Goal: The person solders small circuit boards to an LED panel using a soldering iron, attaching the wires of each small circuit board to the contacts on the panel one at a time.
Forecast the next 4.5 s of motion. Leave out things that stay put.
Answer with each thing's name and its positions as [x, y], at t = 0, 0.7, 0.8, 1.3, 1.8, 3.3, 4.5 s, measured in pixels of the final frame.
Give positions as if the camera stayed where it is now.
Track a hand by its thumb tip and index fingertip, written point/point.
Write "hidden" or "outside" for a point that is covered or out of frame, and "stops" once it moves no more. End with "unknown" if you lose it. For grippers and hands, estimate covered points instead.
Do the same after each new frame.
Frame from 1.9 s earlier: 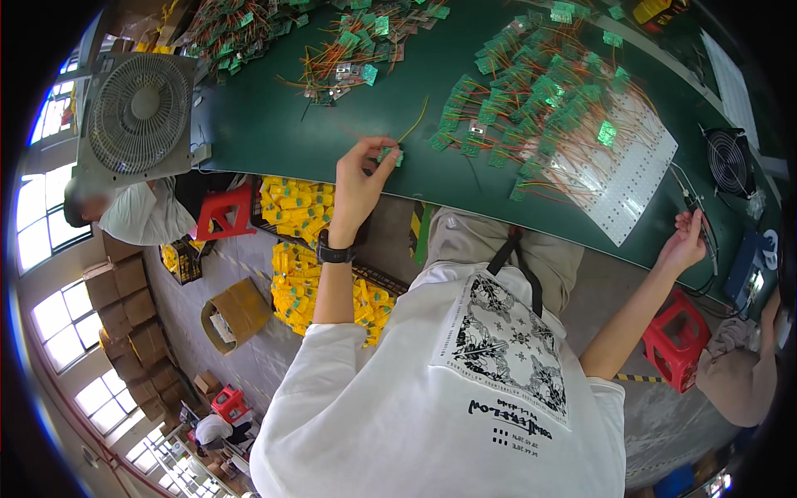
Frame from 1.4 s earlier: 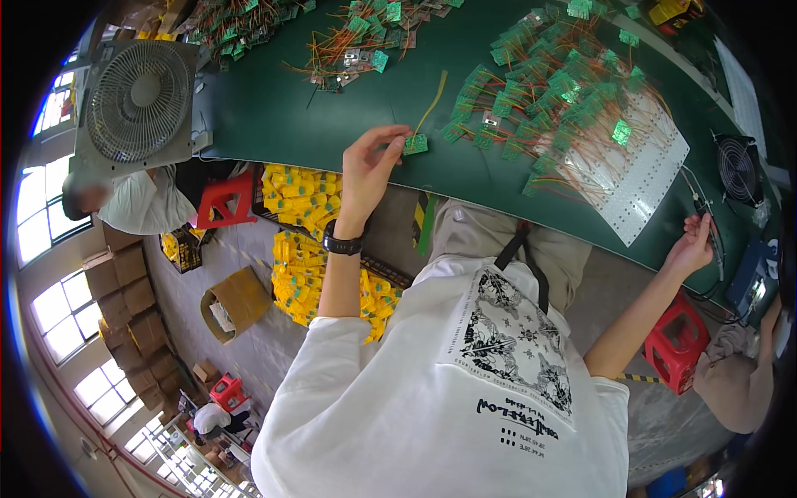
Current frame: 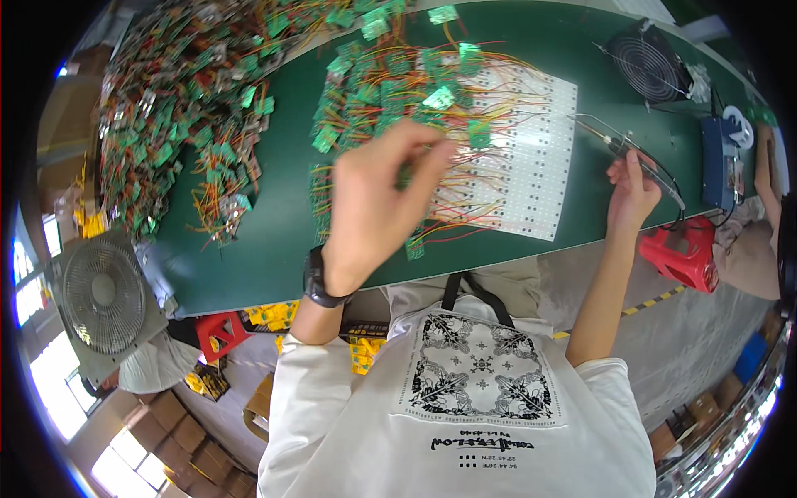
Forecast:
left hand: [437, 150]/[433, 146] [526, 141]/[534, 132] [533, 140]/[539, 130] [530, 122]/[534, 117] [533, 130]/[532, 122] [528, 128]/[527, 126] [510, 197]/[513, 189]

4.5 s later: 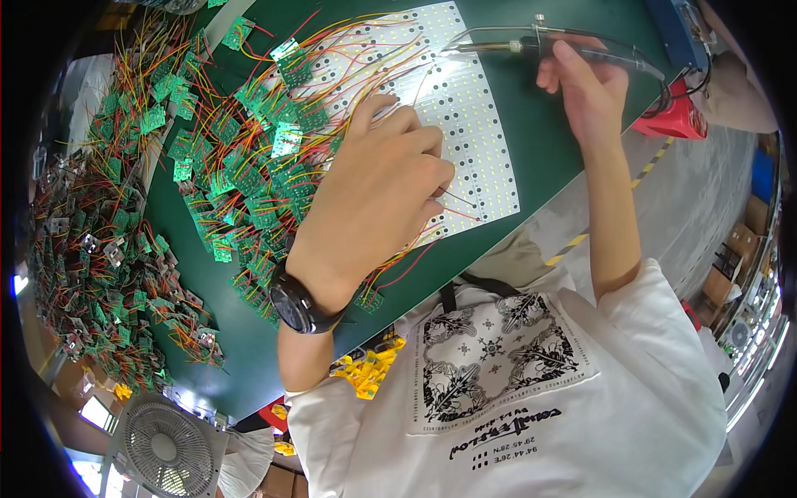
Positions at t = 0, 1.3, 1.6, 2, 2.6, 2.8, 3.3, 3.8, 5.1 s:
soldering iron with solder feed tube: [560, 49] [555, 47] [556, 56] [551, 60] [547, 59] [552, 58] [561, 39] [575, 41] [563, 36]
small green circuit board with wires: hidden hidden hidden hidden hidden hidden hidden [205, 339] [260, 354]
left hand: [438, 199]/[437, 188] [415, 102]/[410, 95] [420, 110]/[416, 103] [416, 110]/[414, 103] [415, 108]/[414, 104] [414, 107]/[415, 103] [422, 107]/[414, 93] [207, 331]/[214, 340] [251, 355]/[245, 349]
right hand: [563, 49]/[553, 35] [553, 44]/[545, 33] [557, 53]/[549, 40] [553, 57]/[545, 44] [550, 59]/[543, 45] [556, 57]/[548, 41] [563, 41]/[556, 29] [586, 43]/[572, 33] [574, 40]/[561, 33]

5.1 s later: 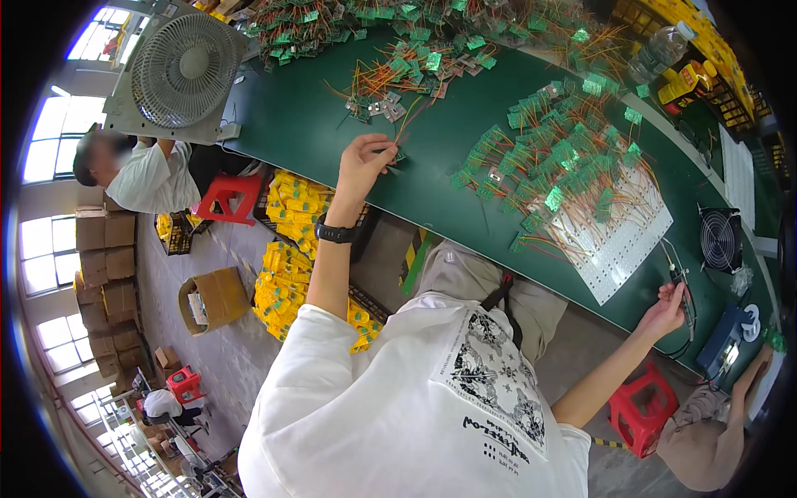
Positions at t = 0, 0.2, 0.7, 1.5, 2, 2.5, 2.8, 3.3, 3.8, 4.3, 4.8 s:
small green circuit board with wires: [394, 158] [390, 166] [398, 175] [401, 170] [393, 177] [394, 178] [413, 190] hidden hidden hidden hidden
left hand: [395, 149]/[390, 142] [398, 169]/[393, 159] [399, 171]/[395, 160] [401, 166]/[404, 158] [399, 163]/[374, 137] [394, 156]/[394, 145] [427, 150]/[428, 152] [616, 218]/[618, 213] [627, 231]/[634, 228] stops

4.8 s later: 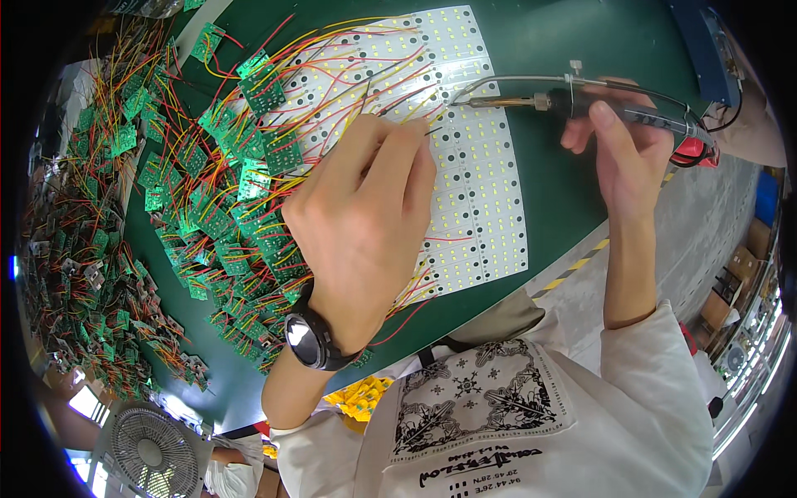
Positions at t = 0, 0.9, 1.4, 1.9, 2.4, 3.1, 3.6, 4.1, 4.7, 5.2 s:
soldering iron with solder feed tube: [583, 105] [583, 105] [583, 104] [583, 103] [590, 94] [592, 87] [591, 98] [586, 109] [586, 110] [593, 107]
left hand: [414, 149]/[416, 137] [408, 147]/[415, 135] [410, 147]/[415, 133] [409, 146]/[416, 134] [416, 157]/[416, 141] [428, 231]/[422, 214] [419, 150]/[413, 143] [413, 161]/[405, 157] [407, 150]/[405, 144] [407, 150]/[405, 144]

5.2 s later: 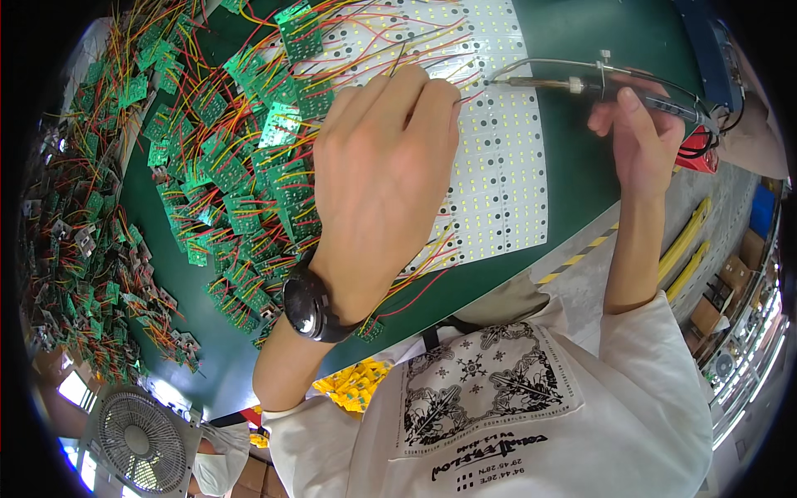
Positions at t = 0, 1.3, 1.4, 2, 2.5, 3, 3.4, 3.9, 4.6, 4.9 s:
soldering iron with solder feed tube: [613, 91] [603, 52] [602, 50] [603, 46] [601, 44] [599, 45] [615, 50] [624, 88] [609, 101] [609, 99]
small green circuit board with wires: hidden [182, 344] [181, 343] [192, 340] [199, 385] [217, 388] [259, 376] hidden hidden hidden
left hand: [441, 110]/[442, 103] [185, 340]/[181, 351] [189, 339]/[184, 346] [202, 335]/[198, 350] [184, 407]/[174, 387] [205, 397]/[180, 387] [231, 371]/[224, 356] [450, 187]/[431, 184] [453, 135]/[456, 125] [437, 132]/[446, 117]
right hand: [624, 94]/[611, 70] [618, 60]/[608, 43] [617, 58]/[607, 41] [617, 54]/[608, 42] [615, 51]/[606, 39] [615, 51]/[606, 39] [624, 56]/[618, 44] [636, 91]/[623, 74] [618, 101]/[608, 81] [621, 99]/[611, 77]

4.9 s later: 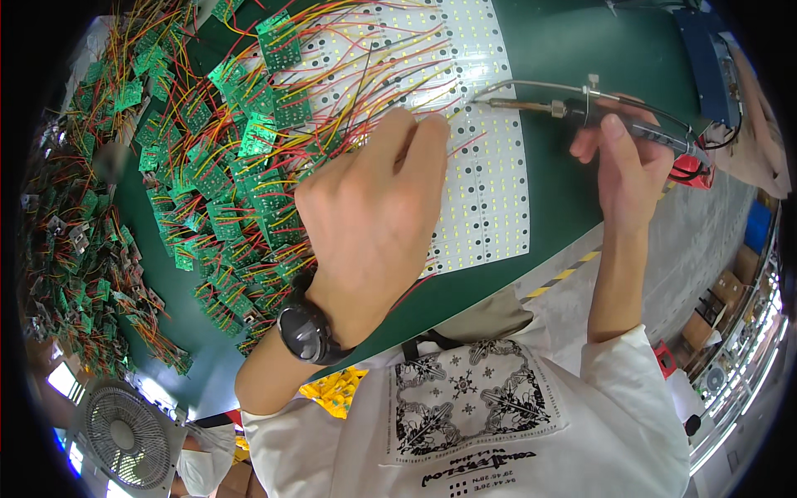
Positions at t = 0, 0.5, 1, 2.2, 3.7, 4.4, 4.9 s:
left hand: [416, 151]/[425, 135] [425, 139]/[434, 123] [425, 142]/[431, 128] [451, 135]/[452, 120] [455, 143]/[440, 144] [438, 146]/[436, 142] [431, 142]/[434, 135]

